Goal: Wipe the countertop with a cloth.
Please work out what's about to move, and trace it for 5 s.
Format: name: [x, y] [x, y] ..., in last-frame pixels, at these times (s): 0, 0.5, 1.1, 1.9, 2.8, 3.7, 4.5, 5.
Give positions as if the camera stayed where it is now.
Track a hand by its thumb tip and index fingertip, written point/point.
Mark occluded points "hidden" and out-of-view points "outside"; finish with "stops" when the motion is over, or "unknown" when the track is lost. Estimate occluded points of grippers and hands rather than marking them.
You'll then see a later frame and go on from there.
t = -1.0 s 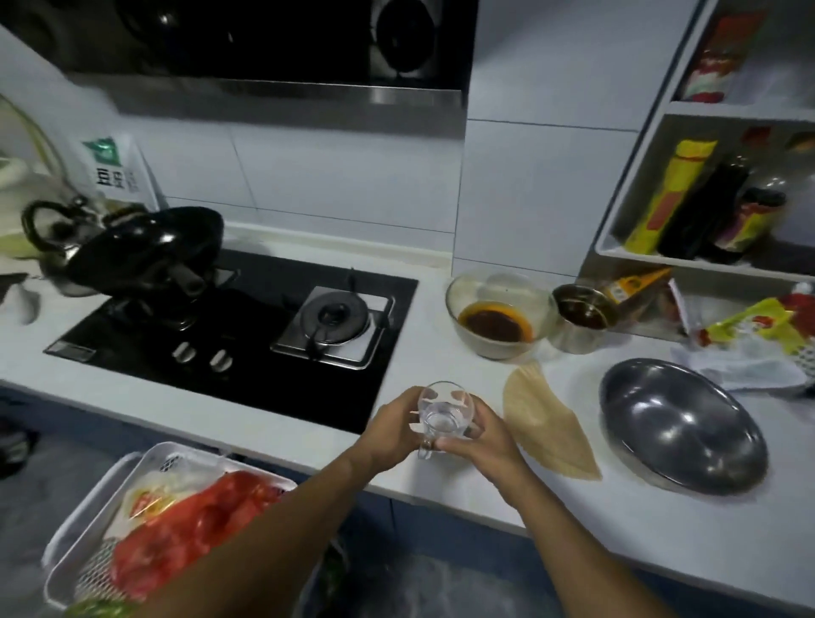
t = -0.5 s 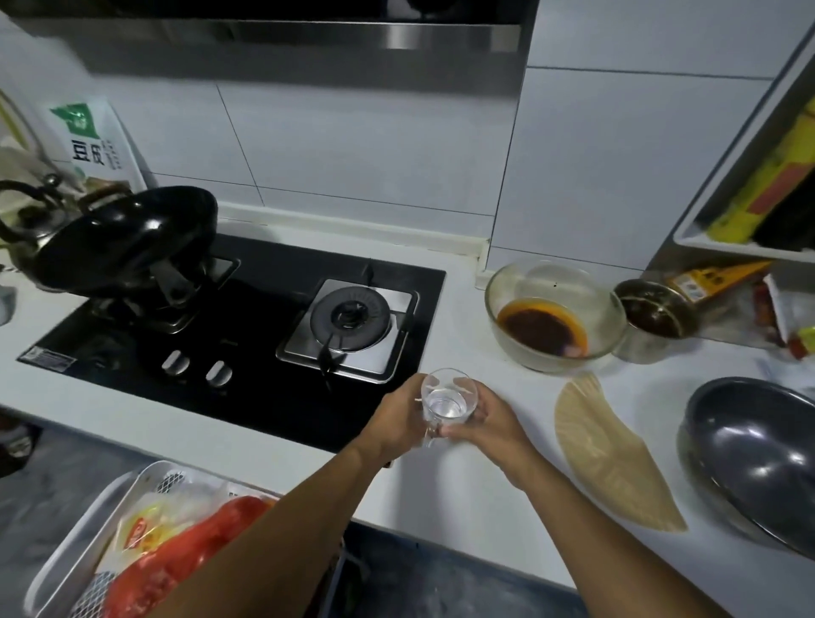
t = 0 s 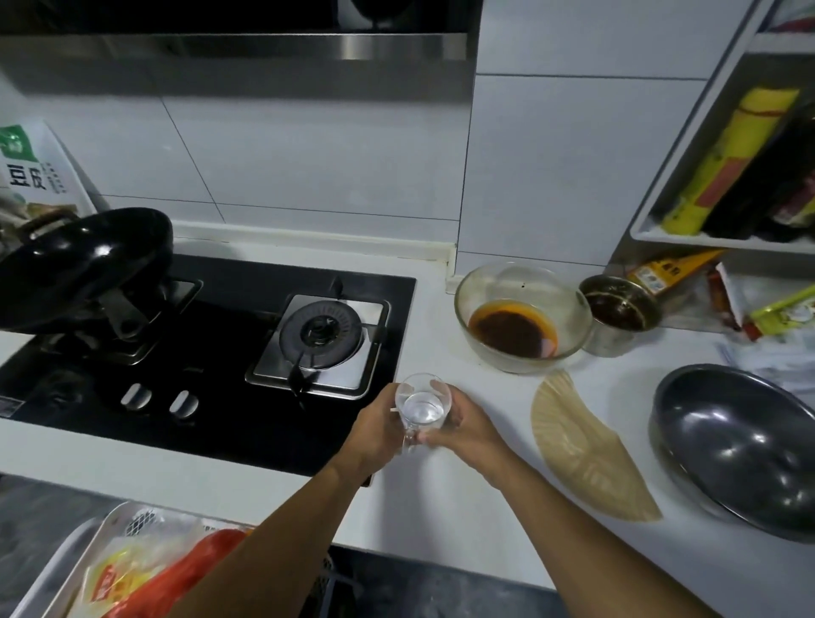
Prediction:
clear glass cup: [423, 404] [436, 440] hidden hidden hidden hidden hidden hidden
left hand: [408, 424]/[415, 405] [501, 380]/[489, 353] unknown
right hand: [416, 444]/[426, 391] [560, 403]/[570, 371] unknown

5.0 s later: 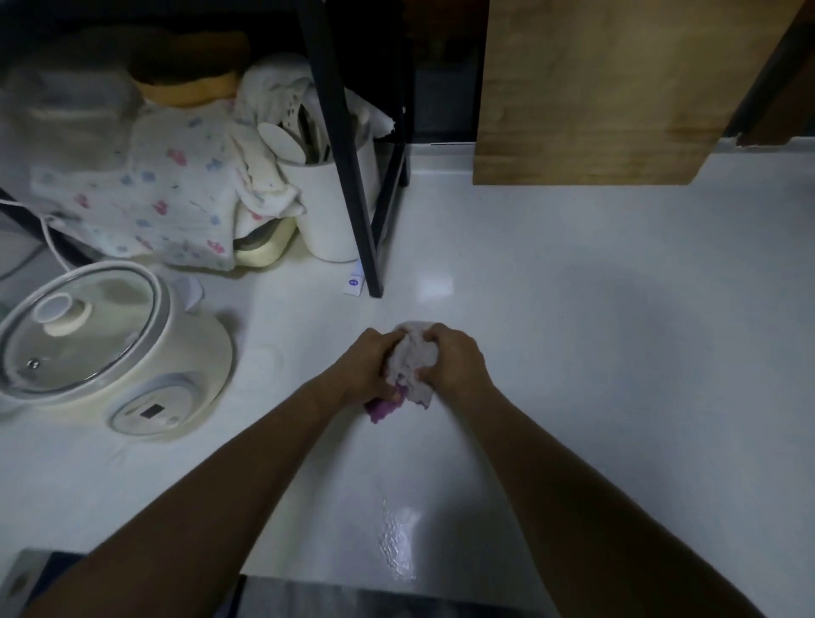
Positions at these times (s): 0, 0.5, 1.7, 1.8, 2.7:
gray and purple cloth: [409, 366] [411, 549] [476, 331] [469, 322] [701, 428]
left hand: [408, 398]/[404, 351] [399, 579]/[402, 486] unknown
right hand: [416, 373]/[426, 338] [415, 551]/[419, 497] [478, 344]/[490, 317] [476, 332]/[483, 316] [697, 444]/[692, 423]

